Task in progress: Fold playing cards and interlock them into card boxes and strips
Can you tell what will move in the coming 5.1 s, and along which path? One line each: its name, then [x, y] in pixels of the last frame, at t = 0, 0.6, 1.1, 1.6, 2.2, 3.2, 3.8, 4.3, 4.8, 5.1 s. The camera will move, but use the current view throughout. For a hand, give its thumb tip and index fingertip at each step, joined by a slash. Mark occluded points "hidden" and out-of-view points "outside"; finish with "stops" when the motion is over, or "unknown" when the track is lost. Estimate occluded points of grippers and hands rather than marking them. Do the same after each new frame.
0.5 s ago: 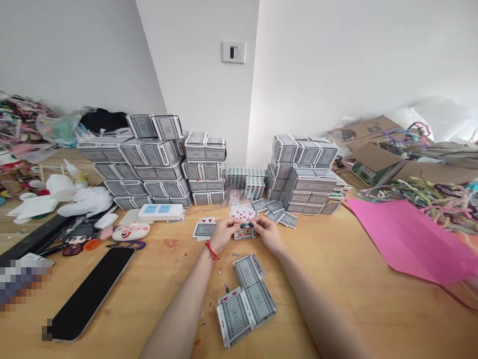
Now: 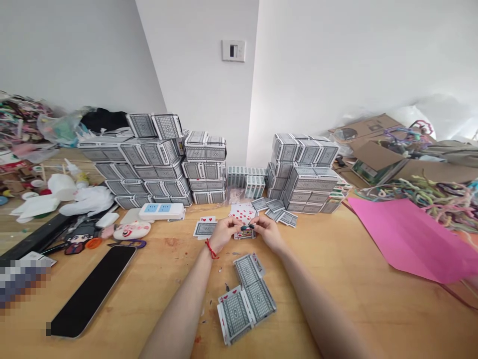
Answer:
left hand: [245, 228]/[244, 228] [245, 225]/[244, 223] [246, 229]/[245, 225] [243, 224]/[241, 218] [241, 223]/[243, 220] stops

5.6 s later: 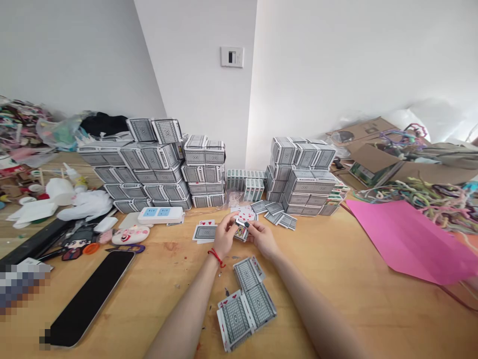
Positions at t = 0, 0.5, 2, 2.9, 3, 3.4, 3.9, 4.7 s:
left hand: [240, 226]/[241, 216] [240, 225]/[240, 225] [239, 224]/[241, 223] [232, 228]/[242, 221] [233, 228]/[243, 221] [242, 228]/[245, 229] [237, 228]/[244, 225] [239, 228]/[243, 230]

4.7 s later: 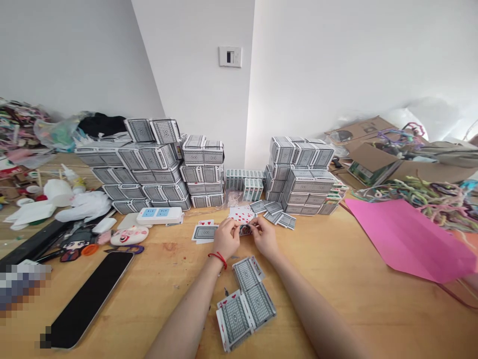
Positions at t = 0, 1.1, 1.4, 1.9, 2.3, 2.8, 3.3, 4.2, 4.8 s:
folded face playing card: [245, 229] [244, 239] [242, 238] [240, 239] [245, 229] [246, 229] [243, 233] [241, 228] [242, 227]
left hand: [238, 228]/[242, 229] [244, 227]/[238, 236] [243, 226]/[238, 233] [241, 225]/[237, 232] [242, 229]/[241, 219] [238, 225]/[241, 221] [240, 226]/[244, 225] [236, 223]/[237, 220] [235, 222]/[237, 219]

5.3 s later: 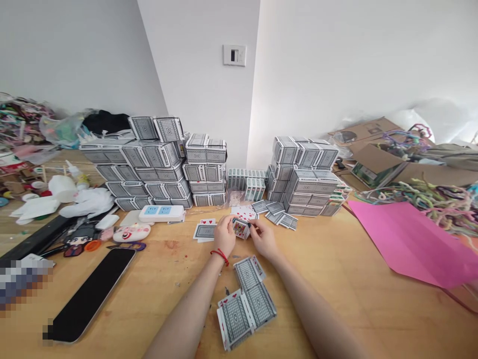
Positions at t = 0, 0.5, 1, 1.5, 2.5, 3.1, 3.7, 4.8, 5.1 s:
folded face playing card: [241, 229] [241, 229] [247, 229] [246, 232] [248, 237] [248, 233] stops
left hand: [231, 223]/[238, 219] [231, 224]/[239, 218] [241, 223]/[243, 215] [242, 223]/[244, 222] [244, 228]/[249, 223] [241, 226]/[246, 220] stops

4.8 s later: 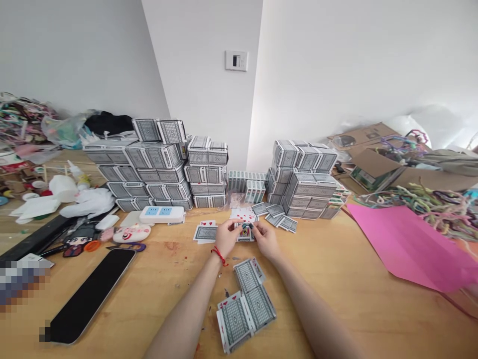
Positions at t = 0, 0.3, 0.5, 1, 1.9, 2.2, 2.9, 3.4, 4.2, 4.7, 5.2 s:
folded face playing card: [246, 232] [245, 234] [246, 235] [247, 230] [246, 238] [249, 233] [252, 235] [245, 227] [250, 225] [242, 233] [254, 223]
right hand: [251, 227]/[250, 232] [249, 227]/[250, 231] [249, 228]/[250, 232] [254, 224]/[253, 227] [249, 228]/[249, 234] [255, 225]/[254, 226] [255, 223]/[255, 225] [251, 227]/[252, 219] [257, 221]/[253, 223] [249, 228]/[248, 227] [258, 221]/[258, 219]

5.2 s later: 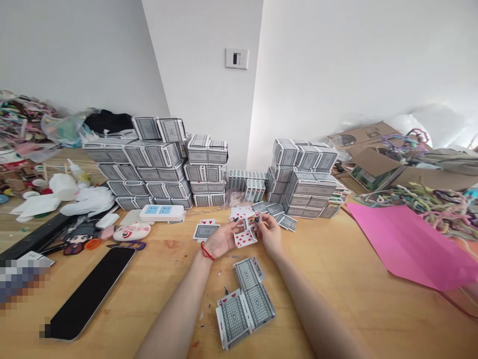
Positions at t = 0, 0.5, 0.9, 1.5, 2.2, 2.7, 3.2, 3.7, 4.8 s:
folded face playing card: [253, 221] [259, 217] [256, 220] [257, 226] [261, 222] [260, 225] [261, 225] [263, 221] [253, 227]
folded red number playing card: [244, 237] [239, 230] [234, 230] [235, 235] [242, 224] [250, 230] [251, 230] [241, 225] [248, 228]
left hand: [240, 225]/[247, 222] [238, 226]/[236, 218] [234, 224]/[232, 219] [237, 225]/[235, 214] [237, 225]/[241, 211] [245, 228]/[245, 214] [251, 236]/[250, 219] [248, 234]/[244, 214] [247, 237]/[251, 219]
right hand: [258, 220]/[258, 218] [261, 219]/[262, 220] [257, 225]/[258, 218] [247, 227]/[249, 224] [252, 223]/[250, 220] [249, 224]/[247, 221] [251, 225]/[252, 221] [268, 217]/[261, 213] [252, 221]/[252, 220]

